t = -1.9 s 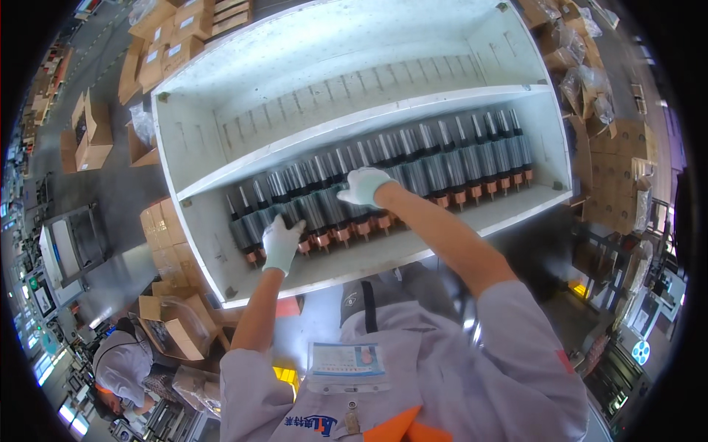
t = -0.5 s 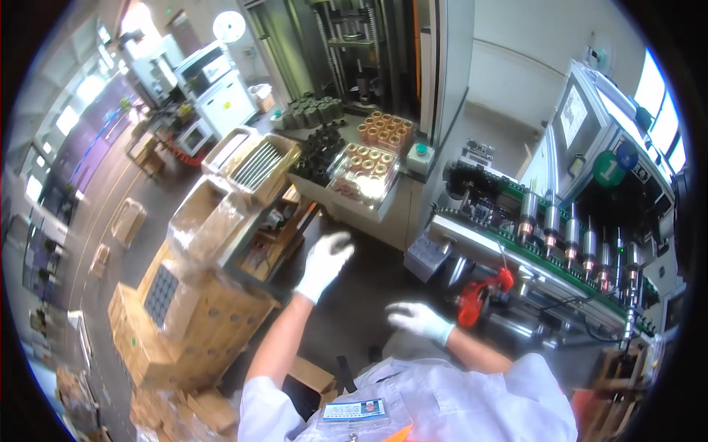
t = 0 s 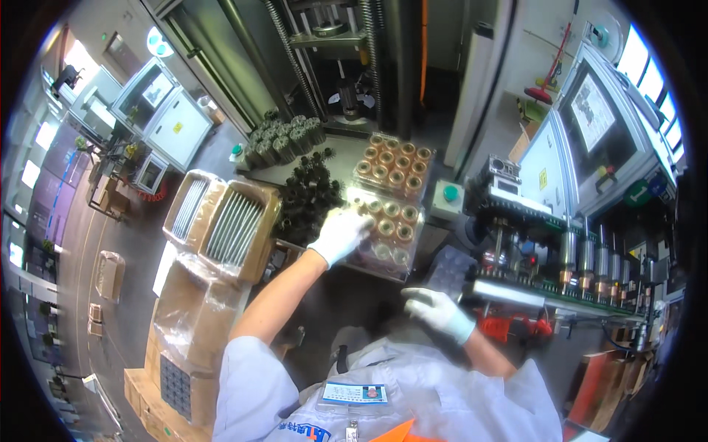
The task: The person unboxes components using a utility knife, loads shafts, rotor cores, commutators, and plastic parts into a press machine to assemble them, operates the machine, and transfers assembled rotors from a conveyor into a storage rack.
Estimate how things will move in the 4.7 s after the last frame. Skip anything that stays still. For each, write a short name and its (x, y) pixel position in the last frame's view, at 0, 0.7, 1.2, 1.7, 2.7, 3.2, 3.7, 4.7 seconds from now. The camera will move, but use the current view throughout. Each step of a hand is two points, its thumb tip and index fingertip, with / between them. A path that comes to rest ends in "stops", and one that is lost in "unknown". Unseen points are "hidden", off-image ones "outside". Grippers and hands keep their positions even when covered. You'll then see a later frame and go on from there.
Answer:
copper commutator: (361, 210) (281, 178) (343, 117) (344, 114) (348, 107) hidden hidden hidden
assembled rotor: (347, 97) (355, 92) (376, 161) (551, 237) hidden hidden hidden hidden
slotted steel rotor core: hidden hidden hidden hidden hidden (256, 154) (262, 166) (337, 67)
black plastic end insulator: hidden hidden hidden hidden hidden (335, 165) (335, 133) hidden
left hand: (367, 235)/(369, 226) (279, 188)/(283, 184) (345, 120)/(342, 119) (355, 116)/(354, 110) (238, 148)/(241, 137) (267, 168)/(268, 152) (260, 177)/(259, 164) (342, 81)/(334, 71)
right hand: (410, 305)/(403, 294) (348, 103)/(366, 94) (367, 180)/(391, 167) (538, 242)/(560, 243) (322, 170)/(328, 162) (330, 165)/(334, 162) (341, 132)/(341, 122) (337, 151)/(343, 142)

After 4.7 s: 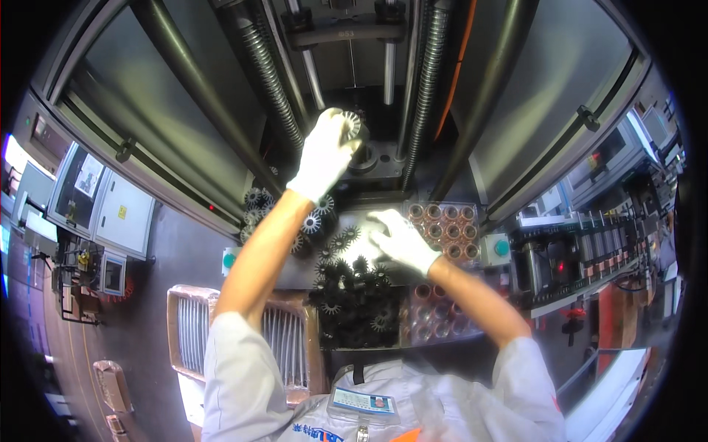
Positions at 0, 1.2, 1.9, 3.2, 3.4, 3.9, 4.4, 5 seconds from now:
copper commutator: hidden hidden hidden hidden hidden hidden (467, 286) (291, 441)
slotted steel rotor core: (350, 126) (358, 149) (358, 149) (358, 149) (358, 149) (358, 149) (358, 149) hidden
black plastic end insulator: hidden (366, 232) (369, 127) hidden hidden hidden hidden hidden
steel shaft: hidden hidden (286, 348) (343, 80) (347, 71) hidden hidden hidden
left hand: (357, 144)/(344, 131) (295, 325)/(290, 314) (293, 359)/(291, 350) (354, 50)/(347, 73) (363, 78)/(331, 59) (450, 323)/(453, 308) (470, 310)/(463, 300) outside
right hand: (372, 236)/(370, 219) (364, 244)/(363, 231) (372, 134)/(366, 122) (509, 301)/(506, 289) (524, 246)/(528, 222) (502, 259)/(498, 243) (496, 279)/(492, 267) (277, 434)/(262, 426)

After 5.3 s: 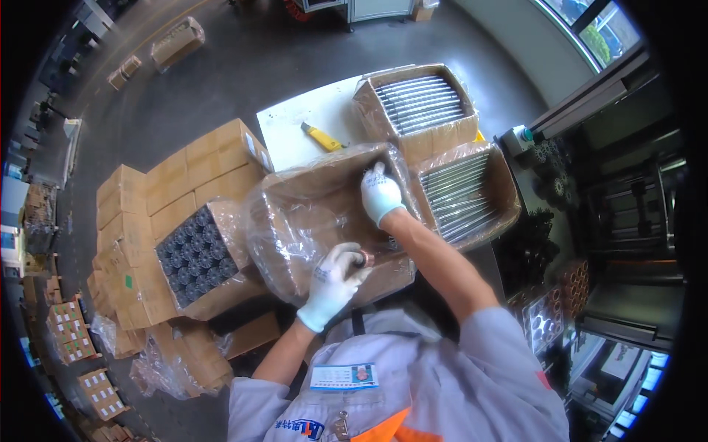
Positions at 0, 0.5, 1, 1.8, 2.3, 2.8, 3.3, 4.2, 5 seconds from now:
copper commutator: (363, 260) (369, 260) (364, 260) (350, 254) (358, 249) (368, 255) (371, 256) (388, 243) (529, 237)
pair of steel rotor cores: (376, 177) (357, 192) (346, 189) (533, 167) (539, 163) hidden hidden hidden hidden
pair of steel rotor cores: (399, 225) (399, 225) (399, 225) (399, 225) (399, 225) (390, 222) (377, 214) (510, 171) hidden
left hand: (366, 271)/(358, 263) (372, 272)/(365, 262) (363, 271)/(358, 263) (350, 264)/(345, 258) (359, 260)/(353, 251) (370, 269)/(363, 259) (373, 270)/(366, 259) (384, 257)/(380, 249) (528, 242)/(527, 235)
right hand: (369, 183)/(370, 170) (370, 200)/(363, 196) (349, 200)/(341, 194) (531, 182)/(530, 165) (549, 175)/(549, 162) (407, 233)/(408, 233) (395, 233)/(395, 234) (495, 187)/(511, 176) (585, 211)/(599, 214)

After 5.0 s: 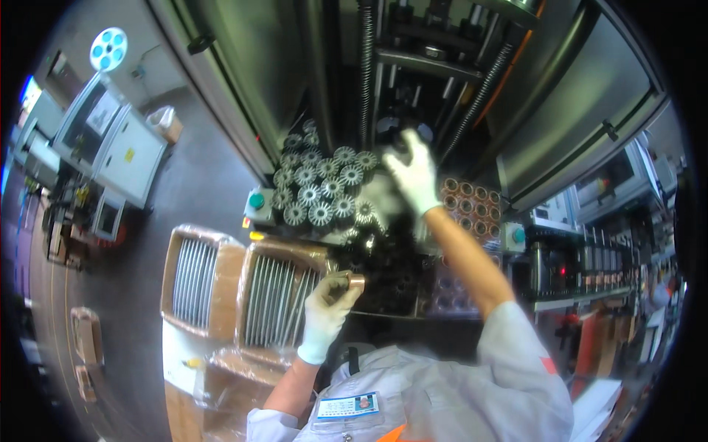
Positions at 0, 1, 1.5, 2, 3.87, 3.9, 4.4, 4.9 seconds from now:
copper commutator: (354, 282) hidden hidden (400, 140) hidden hidden hidden hidden
slotted steel rotor core: (402, 141) (573, 259) hidden hidden hidden hidden hidden hidden
slotted steel rotor core: hidden hidden hidden hidden (383, 146) (388, 139) (426, 95) (418, 119)
left hand: (355, 290)/(351, 282) (403, 141)/(401, 138) (408, 140)/(397, 133) (396, 158)/(398, 139) (377, 164)/(368, 149) (380, 157)/(371, 142) (424, 104)/(421, 89) (378, 173)/(358, 172)
right hand: (387, 159)/(407, 132) (565, 261)/(579, 258) (563, 261)/(575, 246) (410, 233)/(408, 214) (425, 109)/(423, 99) (425, 109)/(423, 99) (396, 201)/(390, 190) (382, 214)/(374, 213)

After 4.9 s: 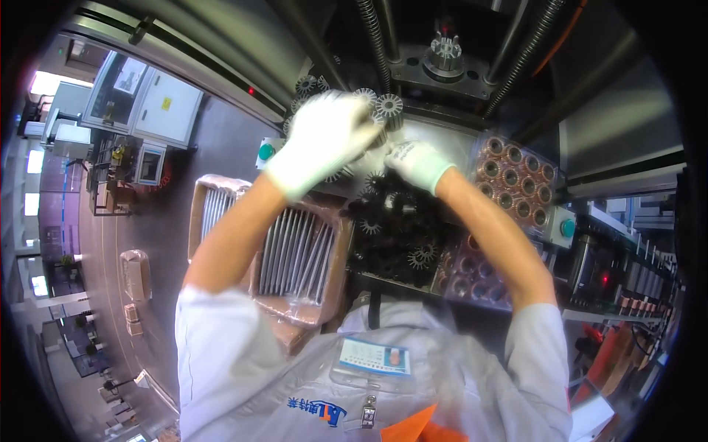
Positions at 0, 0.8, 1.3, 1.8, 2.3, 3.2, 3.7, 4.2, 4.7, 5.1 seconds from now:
yellow utility knife: hidden hidden (217, 309) (217, 309) (217, 309) (217, 309) (217, 309) (217, 309) (223, 294) (224, 345)
plastic-lined cardboard box: hidden hidden (263, 337) hidden hidden (260, 357) (255, 355) (294, 330) (313, 316) (283, 330)
black plastic end insulator: hidden (472, 72) (442, 32) hidden hidden hidden hidden hidden hidden hidden
steel shaft: hidden (306, 235) (285, 240) outside outside hidden hidden hidden hidden hidden
left hand: (380, 125)/(358, 123) (313, 235)/(312, 231) (293, 262)/(292, 255) (440, 24)/(444, 25) outside (203, 289)/(189, 285) (255, 357)/(247, 345) (291, 392)/(292, 381) (294, 373)/(294, 365) (263, 380)/(265, 367)
right hand: (400, 166)/(392, 164) (473, 82)/(466, 65) (449, 40)/(437, 25) (479, 112)/(471, 86) (546, 268)/(546, 256) (567, 218)/(565, 202) (531, 214)/(525, 195) (203, 318)/(198, 311) (231, 292)/(226, 282) (231, 352)/(228, 336)

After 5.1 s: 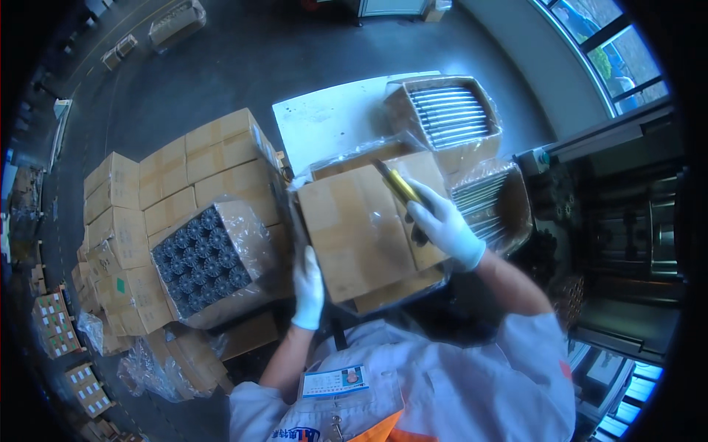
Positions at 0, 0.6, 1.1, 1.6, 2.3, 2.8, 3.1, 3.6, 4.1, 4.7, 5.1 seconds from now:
yellow utility knife: (400, 186) (408, 263) (406, 285) (375, 307) (417, 158) (404, 174) (397, 183) (397, 183) (397, 183) hidden hidden
plastic-lined cardboard box: (371, 230) (373, 227) (382, 223) (386, 221) (373, 223) (464, 264) (464, 264) (464, 264) (464, 264) hidden hidden
copper commutator: hidden hidden hidden hidden hidden hidden (553, 349) (558, 339) (570, 242) (587, 235) hidden
slotted steel rotor core: (602, 240) (602, 240) (602, 240) (602, 240) (602, 240) (602, 240) (602, 240) (602, 240) (598, 236) (581, 331) (551, 395)
left hand: (308, 253)/(308, 239) (337, 234)/(306, 209) (403, 239)/(385, 235) (399, 222)/(384, 225) (394, 252)/(382, 239) (521, 239)/(539, 226) (542, 346)/(550, 342) (546, 345)/(550, 337) (561, 240)/(557, 235) (583, 236)/(583, 231) (579, 227)/(581, 222)
right hand: (408, 203)/(402, 184) (426, 280)/(413, 256) (418, 302)/(418, 274) (389, 320)/(386, 294) (420, 200)/(423, 169) (474, 294)/(488, 271) (532, 362)/(538, 354) (562, 353)/(567, 346) (588, 229)/(592, 232) (565, 330)/(568, 329) (543, 391)/(542, 400)

